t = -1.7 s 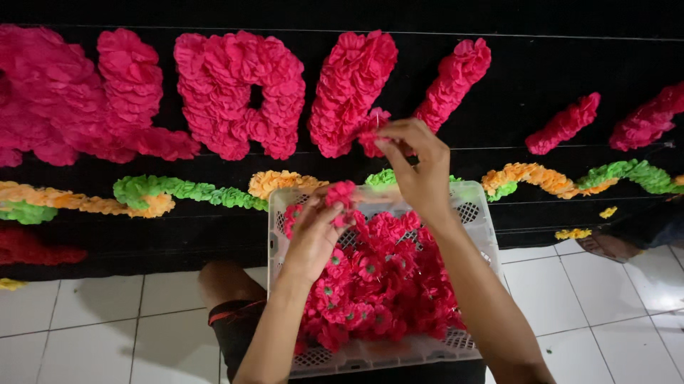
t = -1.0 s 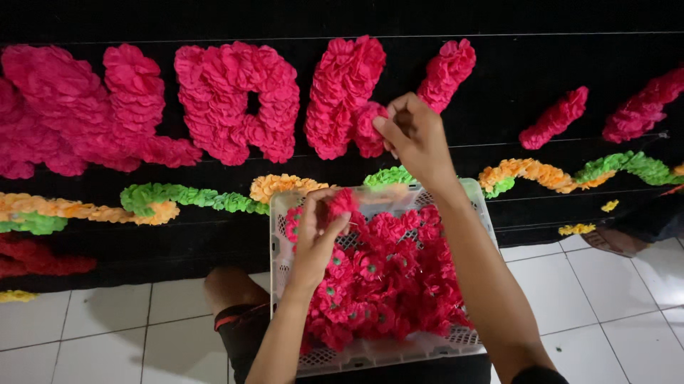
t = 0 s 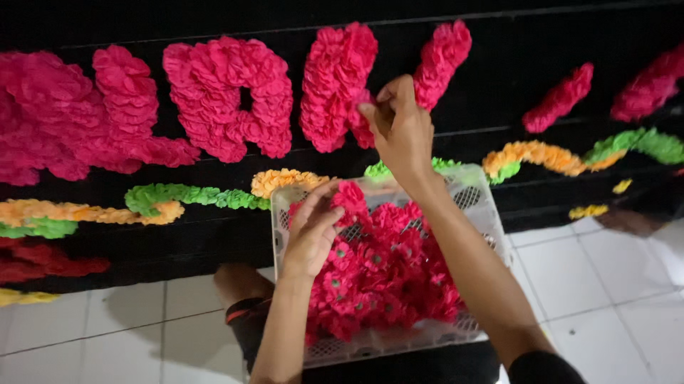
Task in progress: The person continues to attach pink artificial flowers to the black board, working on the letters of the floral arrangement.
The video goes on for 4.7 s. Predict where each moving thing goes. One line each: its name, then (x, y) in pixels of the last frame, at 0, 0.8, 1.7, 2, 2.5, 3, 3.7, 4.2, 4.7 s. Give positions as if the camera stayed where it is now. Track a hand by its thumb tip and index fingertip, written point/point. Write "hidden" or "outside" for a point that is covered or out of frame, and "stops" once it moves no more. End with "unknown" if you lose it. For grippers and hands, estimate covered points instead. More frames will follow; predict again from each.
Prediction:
pink artificial flower: (348, 198) (374, 132) (362, 142) (366, 101) (361, 97) (352, 84) hidden hidden hidden
small bunch of pink flowers: (559, 98) (559, 98) (559, 98) (559, 98) (559, 98) (559, 98) (559, 98) (452, 188) (363, 214)
left hand: (343, 209)/(339, 182) (352, 171)/(361, 131) (345, 150)/(352, 118) (356, 150)/(358, 117) (362, 153)/(359, 129) (355, 150)/(349, 119) (398, 158)/(365, 111) (464, 229)/(441, 177) (385, 226)/(368, 199)
right hand: (363, 106)/(381, 100) (383, 132)/(377, 119) (367, 145)/(374, 134) (373, 100)/(375, 92) (363, 94)/(367, 84) (352, 80)/(355, 76) (601, 111)/(588, 106) (443, 190)/(452, 180) (410, 235)/(413, 223)

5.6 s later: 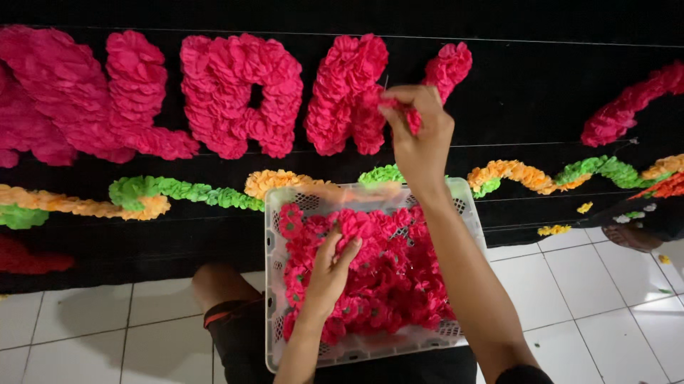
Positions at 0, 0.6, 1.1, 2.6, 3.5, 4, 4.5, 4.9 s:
small bunch of pink flowers: (351, 226) (351, 226) (356, 221) (330, 216) (347, 208) (357, 214) (341, 218) (341, 213)
pink artificial flower: hidden hidden hidden (397, 224) (387, 119) (389, 119) (389, 119) hidden
pink artificial flower: hidden hidden hidden hidden hidden hidden (370, 220) (399, 134)
left hand: (360, 241)/(354, 220) (359, 238)/(340, 227) (355, 237)/(357, 226) (322, 181)/(322, 179) (358, 217)/(335, 188) (368, 222)/(354, 202) (348, 210)/(337, 199) (346, 207)/(346, 191)
right hand: (378, 104)/(382, 95) (379, 79)/(397, 94) (376, 150)/(377, 176) (385, 228)/(391, 225) (379, 119)/(391, 121) (367, 221)/(368, 211) (369, 226)/(375, 214) (404, 134)/(405, 126)

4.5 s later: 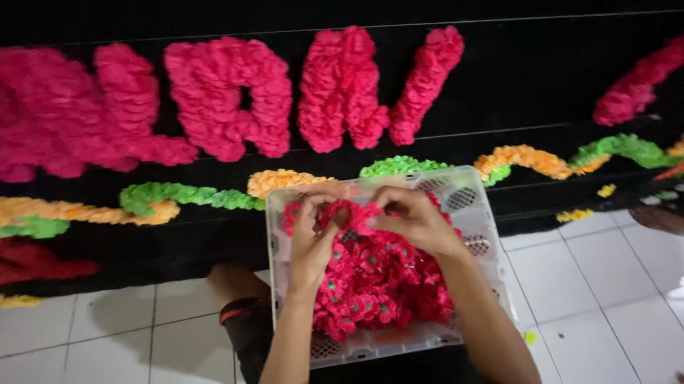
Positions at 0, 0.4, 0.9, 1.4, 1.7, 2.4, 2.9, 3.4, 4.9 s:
pink artificial flower: (366, 218) (391, 129) (389, 115) (383, 104) (383, 103) hidden hidden hidden hidden
pink artificial flower: hidden hidden hidden hidden hidden hidden (356, 195) (396, 102) (396, 88)
left hand: (345, 209)/(334, 198) (342, 205)/(342, 190) (350, 213)/(344, 193) (356, 220)/(344, 192) (362, 220)/(341, 186) (332, 214)/(314, 181) (359, 210)/(343, 164) (368, 262)/(376, 243) (319, 201)/(313, 196)
right hand: (364, 223)/(370, 211) (396, 130)/(396, 121) (386, 115)/(387, 107) (381, 109)/(392, 106) (359, 217)/(363, 211) (389, 109)/(395, 104) (357, 197)/(361, 190) (399, 103)/(409, 96) (400, 213)/(396, 207)

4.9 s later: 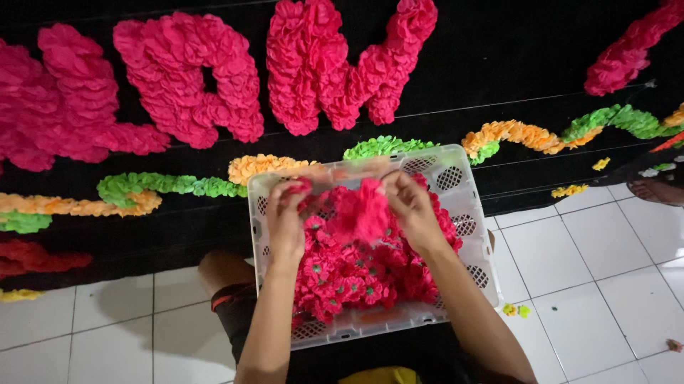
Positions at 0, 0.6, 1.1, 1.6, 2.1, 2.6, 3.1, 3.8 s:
white plastic basket of pink flowers: (372, 245) (372, 245) (372, 245) (372, 245) (372, 245) (372, 245) (372, 245) (383, 256)
clump of pink flowers: (363, 210) (363, 198) (355, 191) (355, 195) (326, 174) (325, 206) hidden hidden
pink artificial flower: hidden hidden hidden hidden (363, 206) (408, 59) (403, 36) hidden
left hand: (303, 188)/(296, 183) (360, 213)/(358, 207) (358, 206)/(344, 171) (323, 195)/(322, 182) (327, 189)/(325, 185) (340, 202)/(336, 191) (350, 217)/(344, 200) (269, 202)/(261, 192)
right hand: (384, 196)/(380, 191) (378, 193)/(379, 188) (379, 184)/(378, 172) (381, 189)/(382, 186) (350, 216)/(350, 210) (401, 62)/(407, 61) (389, 42)/(409, 54) (433, 57)/(437, 119)

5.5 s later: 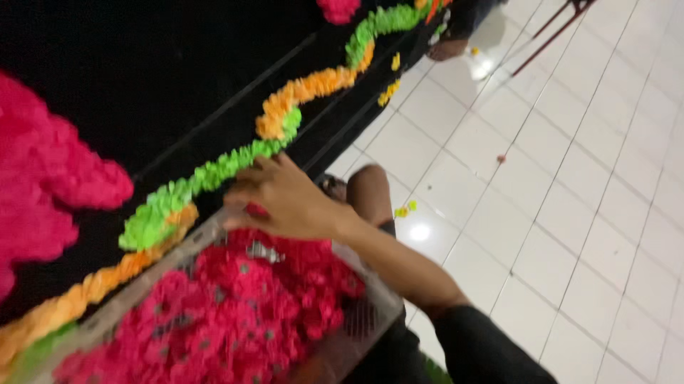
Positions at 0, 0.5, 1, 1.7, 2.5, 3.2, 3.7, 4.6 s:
white plastic basket of pink flowers: (224, 320) (247, 232) (267, 255) (291, 248) stops
small bunch of pink flowers: hidden hidden hidden outside (238, 208) (212, 239) (197, 243) (185, 243)
pink artificial flower: hidden hidden hidden hidden hidden (241, 199) (214, 177) (159, 162)
right hand: (235, 224)/(231, 204) (236, 164)/(242, 156) (243, 127)/(242, 125) outside (267, 166)/(248, 135) (246, 192)/(237, 176) (223, 166)/(216, 147) (165, 147)/(157, 144)

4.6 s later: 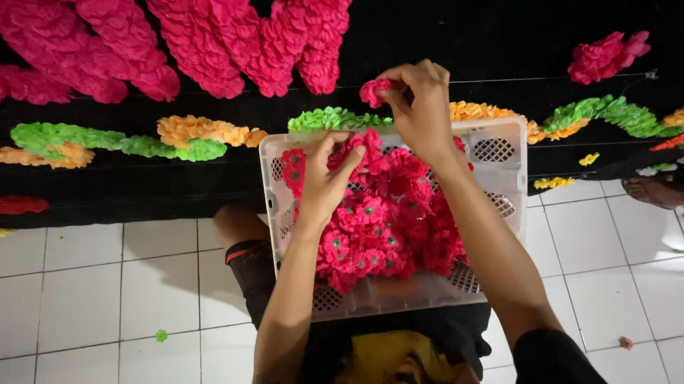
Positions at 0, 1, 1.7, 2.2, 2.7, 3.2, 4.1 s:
small bunch of pink flowers: (353, 153) (342, 155) (346, 145) (358, 123) (314, 146) (327, 151) (331, 143)
pink artificial flower: hidden (375, 133) (395, 127) (403, 111) (389, 90) (382, 77) (374, 112)
pink artificial flower: hidden hidden hidden hidden (342, 121) (363, 135) (338, 139)
left hand: (362, 147)/(361, 144) (370, 150)/(361, 137) (369, 141)/(364, 127) (375, 107)/(372, 109) (336, 131)/(330, 126) (354, 141)/(350, 137) (354, 145)/(312, 120)
right hand: (380, 89)/(378, 82) (384, 131)/(385, 125) (394, 129)/(399, 116) (404, 113)/(408, 103) (385, 91)/(394, 82) (373, 80)/(386, 74) (376, 115)/(378, 98)

